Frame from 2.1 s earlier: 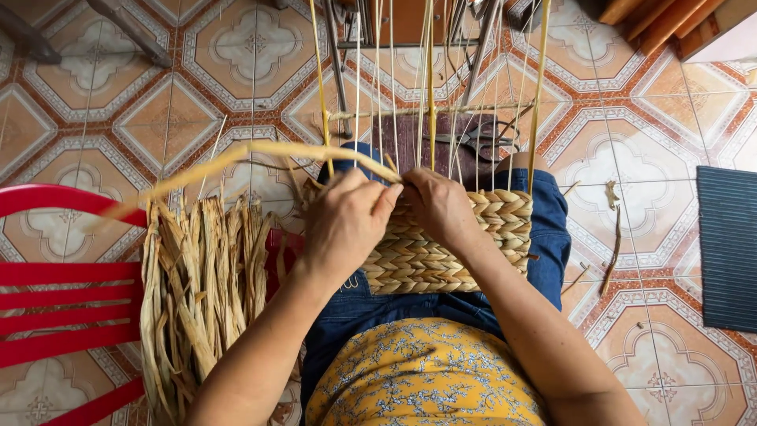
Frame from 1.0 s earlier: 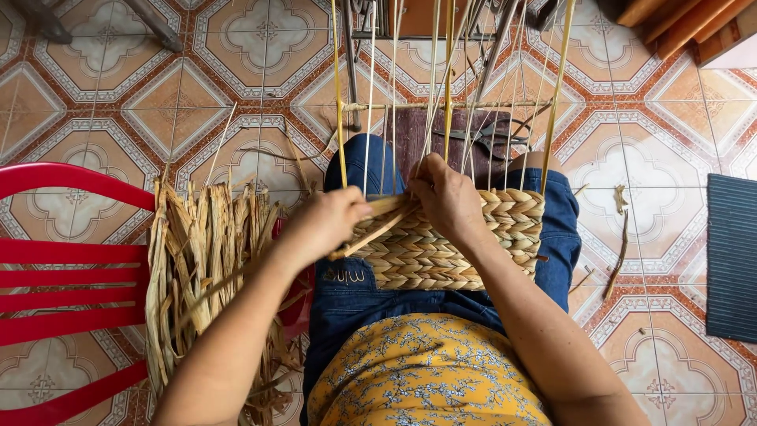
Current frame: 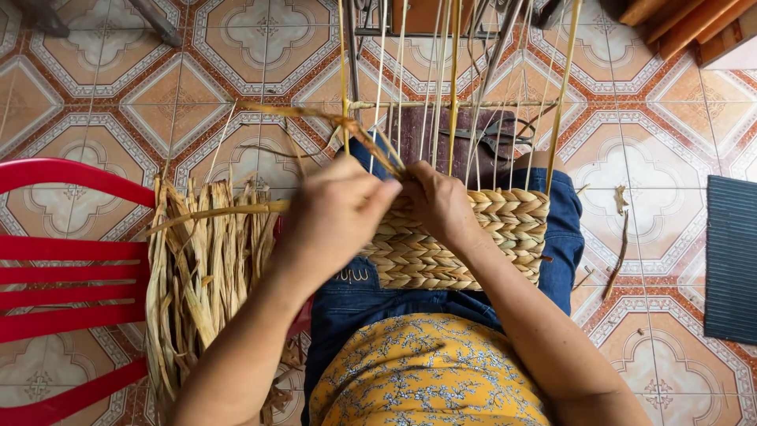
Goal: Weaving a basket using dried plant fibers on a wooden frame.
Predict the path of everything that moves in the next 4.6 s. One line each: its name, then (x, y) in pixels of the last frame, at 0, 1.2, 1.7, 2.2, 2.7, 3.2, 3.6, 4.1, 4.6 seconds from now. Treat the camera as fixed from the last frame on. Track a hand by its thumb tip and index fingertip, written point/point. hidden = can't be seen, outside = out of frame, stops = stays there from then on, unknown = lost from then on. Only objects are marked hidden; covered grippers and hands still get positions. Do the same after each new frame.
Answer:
long dried fiber strand: (254, 208) (251, 268) (301, 265) (220, 210) (287, 92) (221, 93) (246, 212) (292, 210) (199, 165)
shorter dried fiber strand: (343, 123) (375, 188) (350, 201) hidden hidden hidden (368, 214) (339, 192) (371, 143)
left hand: (395, 189)/(375, 201) (374, 200)/(368, 167) (351, 196)/(344, 189) (377, 211)/(372, 186) (372, 186)/(367, 185) (376, 186)/(376, 173) (373, 226)/(352, 192) (324, 199)/(323, 198) (351, 125)/(332, 102)
right hand: (403, 183)/(406, 180) (394, 188)/(401, 175) (404, 180)/(413, 181) (409, 174)/(405, 165) (388, 183)/(394, 180) (388, 186)/(382, 183) (389, 176)/(393, 169) (364, 201)/(367, 189) (382, 185)/(384, 175)

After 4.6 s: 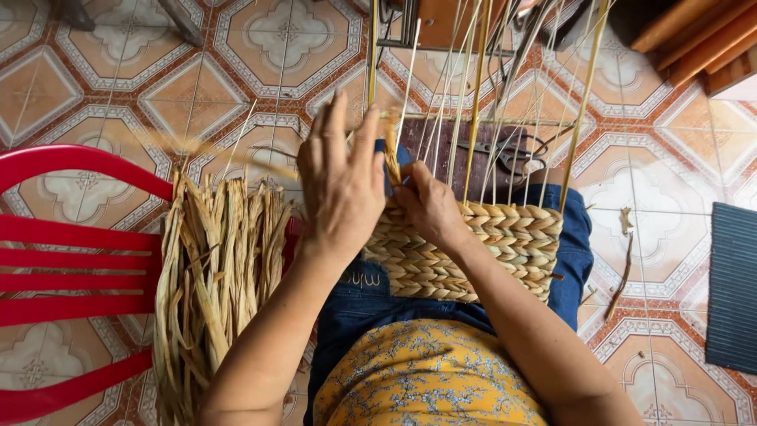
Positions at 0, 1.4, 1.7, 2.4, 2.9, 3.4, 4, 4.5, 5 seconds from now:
long dried fiber strand: (237, 157) (236, 298) (223, 230) (259, 248) (283, 145) (395, 139) (346, 156) (213, 182) (220, 139)
shorter dried fiber strand: (392, 148) (316, 191) hidden hidden hidden (335, 272) (335, 272) (335, 272) (333, 206)
left hand: (382, 128)/(366, 105) (366, 216)/(355, 189) (361, 217)/(360, 207) (353, 192)/(353, 202) (363, 220)/(354, 210) (351, 188)/(364, 179) (341, 193)/(345, 200) (296, 192)/(296, 203) (327, 208)/(323, 188)
right hand: (399, 189)/(402, 180) (388, 190)/(389, 181) (380, 196)/(377, 187) (374, 196)/(382, 192) (380, 194)/(385, 179) (368, 182)/(377, 188) (381, 167)/(379, 163) (341, 209)/(361, 199) (328, 173)/(344, 168)

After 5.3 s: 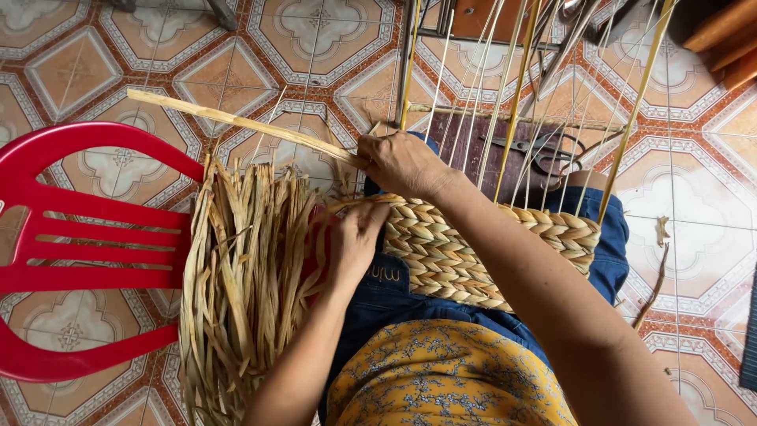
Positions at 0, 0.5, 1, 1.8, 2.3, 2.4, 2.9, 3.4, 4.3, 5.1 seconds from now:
long dried fiber strand: (246, 123) (275, 144) (325, 151) (337, 148) (305, 163) (427, 210) (426, 178) (537, 212) (550, 245) (479, 205)
shorter dried fiber strand: (355, 204) (403, 159) (404, 161) (405, 164) (455, 211) (456, 212) (465, 216) (463, 237) (462, 192) (460, 218)
left hand: (381, 209)/(379, 223) (395, 191)/(401, 189) (393, 189)/(408, 191) (386, 180)/(405, 185) (397, 195)/(400, 175) (392, 199)/(400, 178) (410, 193)/(412, 187) (422, 193)/(431, 180) (428, 183)/(430, 184) (418, 160)/(411, 152)
right hand: (357, 161)/(373, 157) (401, 158)/(397, 146) (414, 176)/(439, 143) (414, 184)/(419, 154) (432, 214)/(426, 208) (423, 232)/(418, 227) (427, 194)/(425, 169) (442, 194)/(461, 175) (452, 178)/(447, 166) (472, 208)/(495, 211)

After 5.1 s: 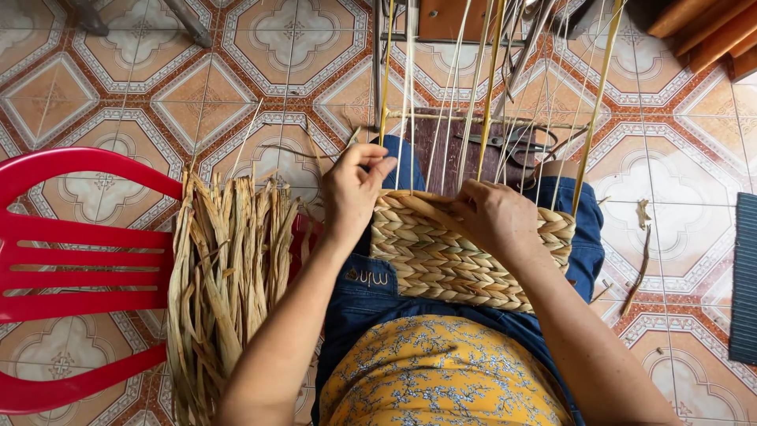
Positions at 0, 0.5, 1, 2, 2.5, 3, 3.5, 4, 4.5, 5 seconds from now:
long dried fiber strand: (455, 201) (522, 229) (524, 217) (529, 190) (465, 208) (503, 217) (466, 213) (478, 206) (469, 195) (494, 118)
shorter dried fiber strand: (438, 215) hidden hidden (463, 226) (453, 216) (464, 181) (468, 199) (472, 217) hidden hidden
left hand: (391, 162)/(384, 155) (420, 189)/(422, 181) (428, 188)/(419, 193) (424, 193)/(431, 190) (408, 158)/(408, 158) (441, 194)/(439, 191) (439, 194)/(442, 193) (430, 172)/(428, 171) (455, 193)/(451, 197) (443, 181)/(445, 183)
right hand: (449, 205)/(472, 207) (457, 212)/(466, 207) (433, 184)/(442, 193) (470, 184)/(464, 174) (474, 217)/(487, 205) (479, 180)/(466, 163) (461, 195)/(472, 184) (486, 206)/(499, 205) (475, 202)/(479, 194) (473, 189)/(471, 189)

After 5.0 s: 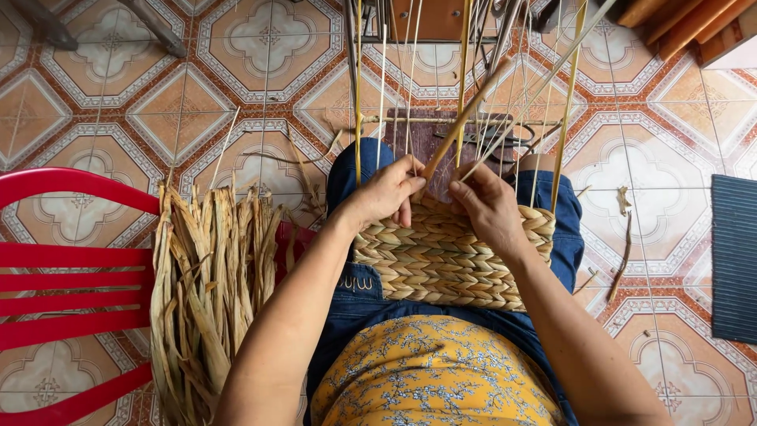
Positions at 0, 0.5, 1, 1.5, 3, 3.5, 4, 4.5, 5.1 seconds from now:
long dried fiber strand: (467, 112) (445, 181) (468, 209) (467, 209) (473, 224) (476, 221) (474, 224) (483, 235) (497, 251)
shorter dried fiber strand: hidden hidden (451, 212) hidden hidden (469, 198) (466, 200) hidden hidden
tapered dried fiber strand: hidden hidden hidden hidden hidden (275, 226) (300, 223) (312, 293) (540, 223)
left hand: (422, 179)/(424, 181) (422, 186)/(427, 185) (439, 176)/(445, 187) (430, 191)/(427, 167) (415, 168)/(422, 160) (272, 229)/(258, 228) (253, 212)/(257, 214) (441, 250)/(429, 211) (409, 224)/(412, 216)
right hand: (451, 185)/(449, 185) (442, 192)/(438, 187) (478, 213)/(497, 212) (473, 217)/(475, 205) (485, 205)/(488, 205) (487, 197)/(490, 195) (490, 200)/(492, 194) (451, 223)/(438, 228) (711, 217)/(672, 219)

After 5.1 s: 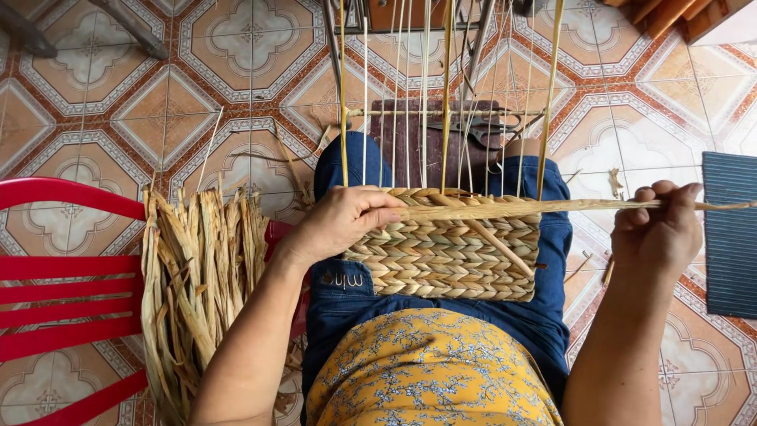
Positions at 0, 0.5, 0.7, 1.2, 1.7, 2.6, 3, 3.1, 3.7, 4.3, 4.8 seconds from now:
tapered dried fiber strand: (532, 207) (517, 193) (491, 195) (470, 194) (455, 197) (428, 218) (436, 218) (435, 219) (463, 239) (455, 240) (452, 242)
black-handled metal scissors: (477, 128) (477, 128) (477, 128) (477, 128) (481, 146) (593, 123) (527, 213) (523, 209) (591, 108) (505, 8) (616, 31)
left hand: (399, 214)/(403, 205) (410, 188)/(407, 187) (435, 194)/(432, 191) (450, 177)/(445, 177) (419, 174)/(432, 169) (416, 159)/(422, 152) (451, 151)/(447, 142) (456, 156)/(451, 146) (454, 166)/(454, 159) (446, 178)/(446, 173) (441, 176)/(443, 173)
right hand: (703, 193)/(664, 196) (629, 218)/(618, 236) (525, 209)/(529, 175) (461, 195)/(468, 174) (494, 161)/(495, 128) (573, 128)/(598, 106) (521, 227)/(522, 185) (516, 226)/(516, 187) (573, 127)/(605, 93) (493, 31)/outside (586, 8)/outside

